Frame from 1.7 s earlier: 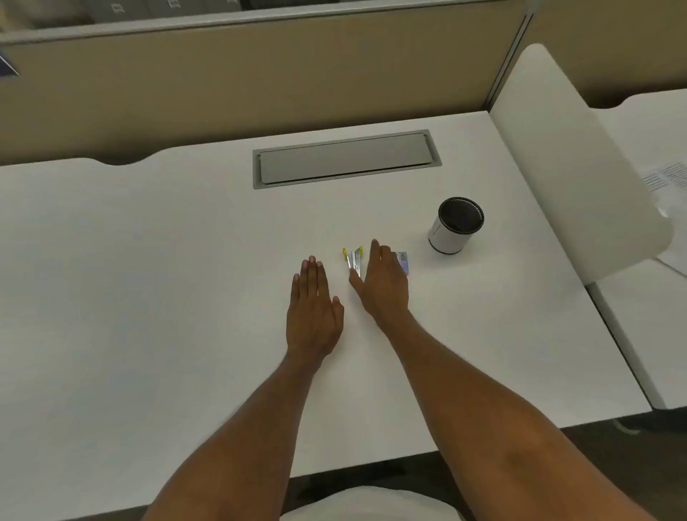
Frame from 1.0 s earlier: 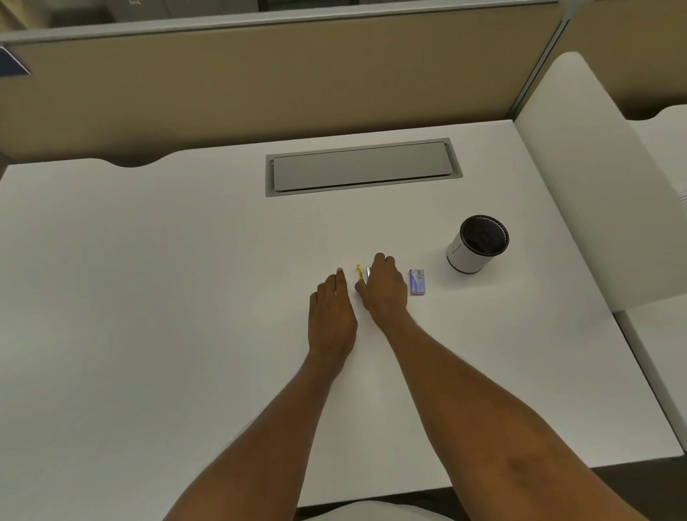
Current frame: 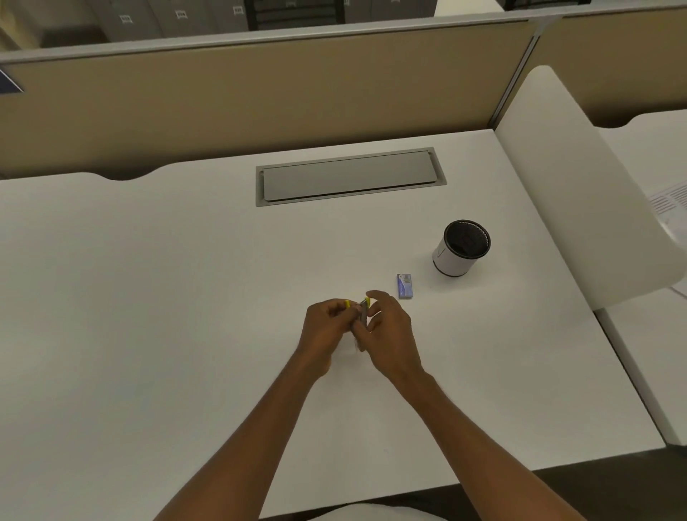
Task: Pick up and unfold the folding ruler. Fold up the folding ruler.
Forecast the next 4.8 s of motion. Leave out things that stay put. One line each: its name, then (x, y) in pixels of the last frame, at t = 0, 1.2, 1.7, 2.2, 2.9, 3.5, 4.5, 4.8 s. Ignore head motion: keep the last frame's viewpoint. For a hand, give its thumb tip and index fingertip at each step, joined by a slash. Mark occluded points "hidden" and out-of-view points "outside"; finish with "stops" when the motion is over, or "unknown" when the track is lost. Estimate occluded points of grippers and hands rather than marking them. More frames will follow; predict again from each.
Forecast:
silver stapler with yellow tips (folding ruler): (361, 319) (367, 345) (356, 332) (370, 345) (371, 357) (370, 361) (376, 377) (376, 375)
left hand: (355, 310)/(361, 311) (355, 320)/(363, 337) (338, 297)/(349, 294) (351, 299)/(367, 296) (366, 314)/(388, 303) (369, 318)/(384, 320) (375, 333)/(392, 344) (377, 334)/(396, 347)
right hand: (354, 319)/(367, 294) (387, 326)/(382, 333) (393, 343)/(399, 336) (382, 385)/(395, 374) (381, 345)/(378, 334) (379, 319)/(377, 324) (383, 344)/(387, 347) (384, 344)/(389, 350)

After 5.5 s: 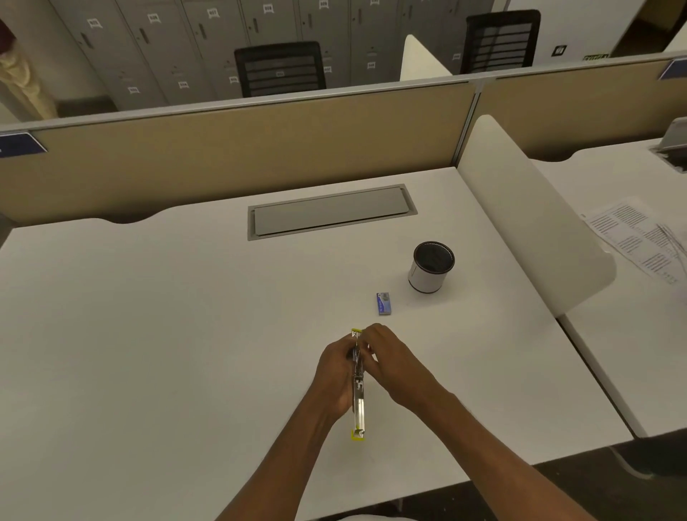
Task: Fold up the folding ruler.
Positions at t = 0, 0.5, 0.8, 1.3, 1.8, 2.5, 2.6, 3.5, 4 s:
silver stapler with yellow tips (folding ruler): (359, 384) (346, 369) (346, 367) (344, 366) (345, 369) (347, 370) (347, 371) (349, 383) (347, 373)
left hand: (357, 338)/(374, 346) (342, 325)/(361, 319) (346, 320)/(367, 313) (348, 316)/(362, 315) (344, 325)/(363, 321) (348, 322)/(369, 317) (349, 323)/(369, 320) (347, 338)/(368, 342) (348, 329)/(363, 325)
right hand: (363, 347)/(362, 352) (350, 360)/(350, 360) (348, 357)/(348, 349) (361, 326)/(354, 314) (355, 336)/(354, 326) (350, 342)/(350, 340) (350, 343)/(350, 344) (353, 347)/(354, 350) (368, 326)/(368, 331)

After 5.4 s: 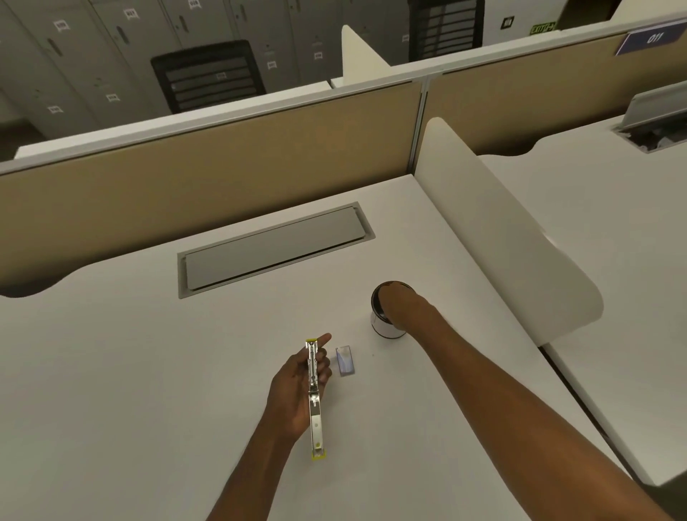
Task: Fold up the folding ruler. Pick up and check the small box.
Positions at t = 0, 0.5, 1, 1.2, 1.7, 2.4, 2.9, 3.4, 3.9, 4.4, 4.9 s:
silver stapler with yellow tips (folding ruler): (315, 399) (306, 396) (297, 407) (298, 411) (298, 414) (295, 430) stops
small blue box: (345, 360) (345, 360) (345, 360) (345, 360) (345, 360) (333, 361) (316, 377) (308, 395) (316, 401) (309, 402) (314, 408)
left hand: (313, 352)/(331, 341) (303, 351)/(322, 337) (285, 355)/(297, 347) (293, 361)/(290, 353) (298, 371)/(286, 366) (294, 345)/(297, 341) (310, 380)/(310, 363) (299, 397)/(298, 374) (299, 394)/(303, 374) (285, 391)/(294, 382) (286, 393)/(295, 382)
right hand: (392, 314)/(395, 307) (361, 332)/(351, 332) (298, 439)/(311, 445) (305, 434)/(314, 424) (325, 412)/(333, 402) (324, 375)/(333, 349) (324, 380)/(321, 358) (326, 404)/(312, 384) (332, 405)/(323, 393) (321, 425)/(321, 396) (310, 411)/(310, 389)

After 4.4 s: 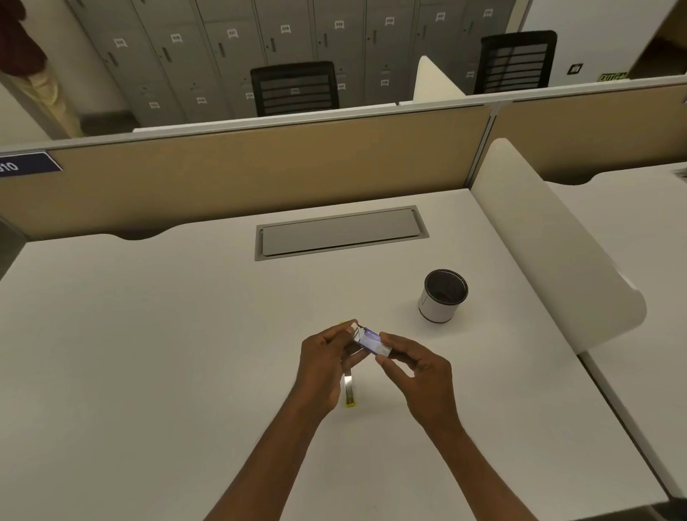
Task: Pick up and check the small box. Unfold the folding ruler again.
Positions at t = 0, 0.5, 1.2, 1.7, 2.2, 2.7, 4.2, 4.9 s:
silver stapler with yellow tips (folding ruler): (349, 382) (349, 382) (349, 382) (349, 382) (349, 382) (349, 382) (349, 382) (345, 346)
small blue box: (371, 342) (377, 346) (378, 361) (376, 353) (371, 336) (375, 335) (407, 334) (402, 333)
left hand: (353, 329)/(360, 325) (355, 330)/(362, 325) (356, 333)/(370, 330) (350, 330)/(360, 326) (347, 320)/(350, 319) (359, 326)/(365, 323) (407, 346)/(388, 313) (351, 357)/(342, 359)
right hand: (381, 360)/(384, 337) (376, 343)/(376, 328) (365, 343)/(369, 338) (404, 324)/(396, 328) (389, 347)/(380, 348) (388, 344)/(382, 341) (432, 366)/(433, 371) (409, 352)/(405, 355)

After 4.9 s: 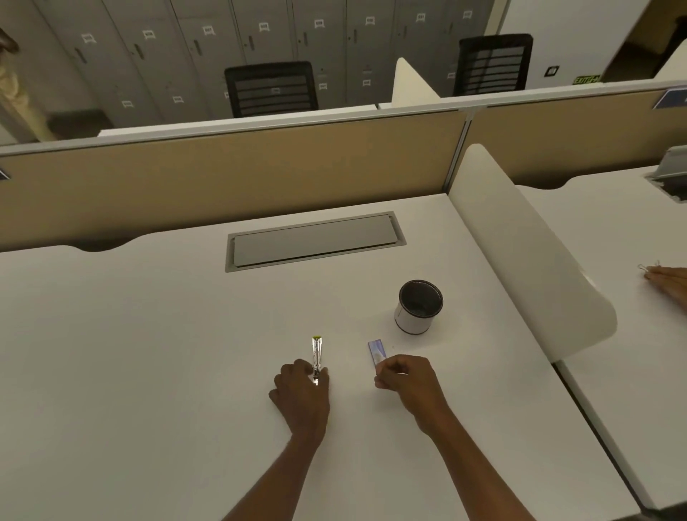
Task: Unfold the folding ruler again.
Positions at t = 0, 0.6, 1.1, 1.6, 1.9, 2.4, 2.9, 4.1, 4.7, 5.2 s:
silver stapler with yellow tips (folding ruler): (317, 363) (309, 373) (303, 393) (298, 399) (298, 405) (294, 416) (295, 421) (310, 407) (289, 434) (303, 419)
left hand: (324, 373)/(315, 376) (309, 376)/(310, 373) (316, 385)/(315, 379) (314, 386)/(313, 380) (314, 389)/(313, 384) (312, 397)/(311, 390) (314, 398)/(314, 392) (318, 394)/(316, 382) (315, 399)/(322, 391) (312, 401)/(312, 392)
right hand: (381, 370)/(377, 373) (364, 373)/(364, 374) (336, 368)/(334, 365) (334, 374)/(329, 374) (333, 381)/(329, 380) (323, 393)/(320, 391) (329, 389)/(323, 385) (354, 371)/(343, 370) (309, 397)/(303, 394) (328, 389)/(327, 382)

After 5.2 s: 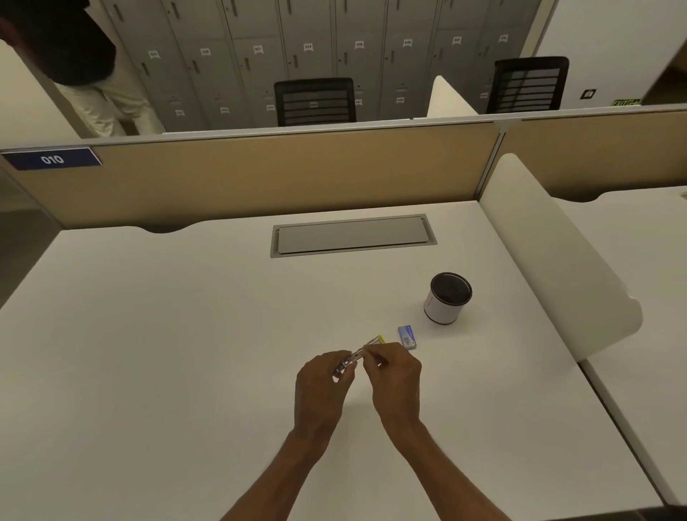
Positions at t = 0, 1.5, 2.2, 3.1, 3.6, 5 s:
silver stapler with yellow tips (folding ruler): (354, 359) (367, 349) (360, 360) (359, 359) (370, 345) (370, 333)
left hand: (351, 364)/(351, 357) (365, 346)/(365, 341) (368, 342)/(373, 331) (364, 341)/(369, 332) (360, 338)/(369, 331) (367, 332)/(371, 345)
right hand: (366, 354)/(365, 348) (366, 346)/(377, 332) (360, 353)/(357, 343) (359, 345)/(356, 337) (375, 335)/(369, 331) (376, 337)/(369, 346)

